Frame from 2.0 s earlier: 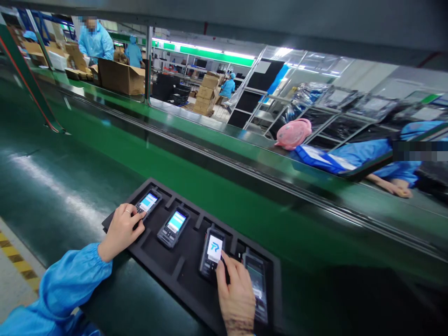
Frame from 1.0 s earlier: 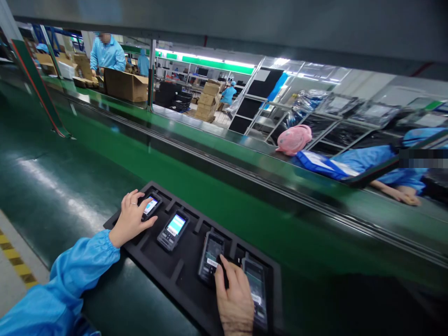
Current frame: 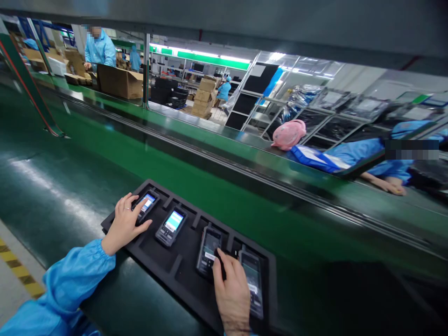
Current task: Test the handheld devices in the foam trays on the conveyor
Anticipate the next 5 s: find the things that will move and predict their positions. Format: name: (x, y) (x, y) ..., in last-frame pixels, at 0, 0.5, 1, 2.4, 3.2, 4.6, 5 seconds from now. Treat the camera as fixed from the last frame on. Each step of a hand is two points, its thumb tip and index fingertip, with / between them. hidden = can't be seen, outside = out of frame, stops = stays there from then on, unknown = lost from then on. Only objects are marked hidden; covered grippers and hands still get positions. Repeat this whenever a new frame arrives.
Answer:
left hand: (149, 217)/(147, 200) (151, 216)/(149, 204) (150, 215)/(148, 205) (166, 243)/(171, 235) stops
right hand: (216, 261)/(216, 249) (217, 262)/(217, 249) (216, 262)/(216, 250) (260, 314)/(255, 299) unknown

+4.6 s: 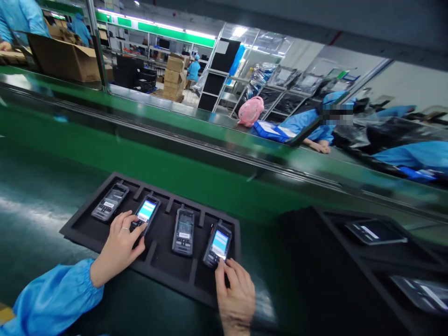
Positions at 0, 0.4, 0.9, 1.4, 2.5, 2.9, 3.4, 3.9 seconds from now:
left hand: (139, 233)/(145, 226) (139, 234)/(146, 226) (147, 216)/(148, 198) (149, 219)/(149, 203) (146, 222)/(148, 214) stops
right hand: (219, 265)/(219, 265) (218, 264)/(218, 265) (230, 249)/(228, 236) (230, 250)/(226, 238) (230, 256)/(225, 251) (230, 256)/(224, 252) (229, 255)/(223, 248) (229, 255)/(223, 248)

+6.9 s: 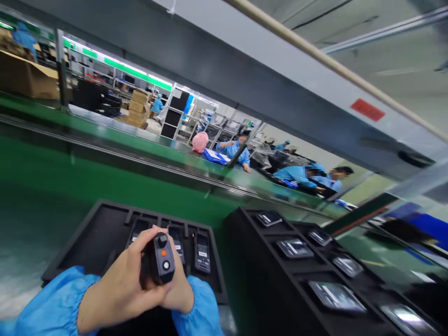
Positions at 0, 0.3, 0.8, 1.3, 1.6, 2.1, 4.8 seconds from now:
black handheld device with orange button: (160, 259) (163, 264) (165, 267) (164, 268) (165, 267) (164, 266) (146, 279)
left hand: (162, 278)/(155, 232) (162, 282)/(163, 262) (160, 289)/(163, 286) (163, 290)/(163, 283) (161, 285)/(161, 285) (158, 287)/(164, 280) (149, 230)/(171, 235)
right hand: (135, 284)/(151, 228) (146, 282)/(160, 231) (160, 298)/(170, 228) (162, 300)/(168, 228) (159, 299)/(168, 228) (154, 297)/(167, 228) unknown

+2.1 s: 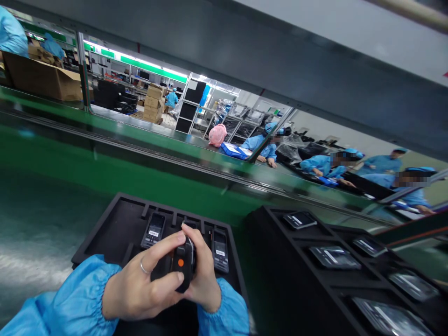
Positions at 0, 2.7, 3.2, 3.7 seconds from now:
black handheld device with orange button: (180, 264) (162, 275) stops
left hand: (174, 283)/(180, 278) (164, 225)/(187, 232) (167, 223)/(190, 230) (165, 230)/(181, 230)

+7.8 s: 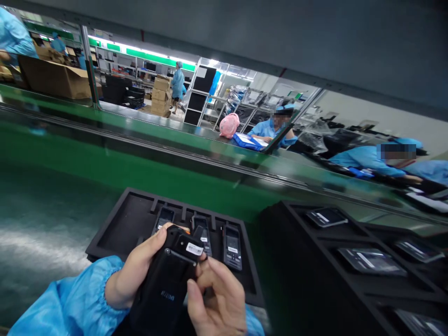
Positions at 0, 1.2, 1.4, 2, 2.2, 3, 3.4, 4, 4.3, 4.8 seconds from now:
black handheld device with orange button: (170, 280) (169, 273) (168, 273) (168, 278) (171, 281) (177, 278) (178, 277) (177, 275) stops
left hand: (168, 223)/(189, 232) (166, 219)/(194, 227) (166, 219)/(190, 222) (169, 225)/(190, 232) (178, 242)/(194, 244) (187, 256)/(199, 253) (187, 256)/(199, 252) (188, 250)/(199, 250) (187, 247)/(196, 249) (182, 235)/(195, 238)
right hand: (193, 280)/(211, 253) (188, 275)/(209, 242) (185, 275)/(207, 243) unknown

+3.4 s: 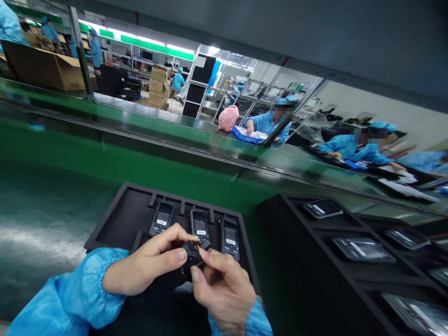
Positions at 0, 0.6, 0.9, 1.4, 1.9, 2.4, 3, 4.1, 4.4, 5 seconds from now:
black handheld device with orange button: (178, 272) (176, 269) (176, 269) (175, 267) (173, 268) (171, 269) (172, 269) (182, 228) (183, 230) (180, 239)
left hand: (186, 251)/(198, 246) (187, 245)/(198, 244) (186, 242)/(196, 243) (181, 230)/(194, 232) (171, 216)/(191, 223) (172, 218)/(190, 223) (173, 215)/(193, 223) (181, 215)/(182, 201) (190, 237)/(183, 199) (184, 233)/(187, 212)
right hand: (194, 260)/(197, 254) (197, 256)/(197, 251) (196, 256)/(197, 250) (189, 257)/(197, 238) (197, 256)/(210, 234) (198, 255)/(200, 236) (199, 256)/(203, 236) (185, 244)/(206, 208) (183, 249)/(208, 224) (191, 257)/(181, 249)

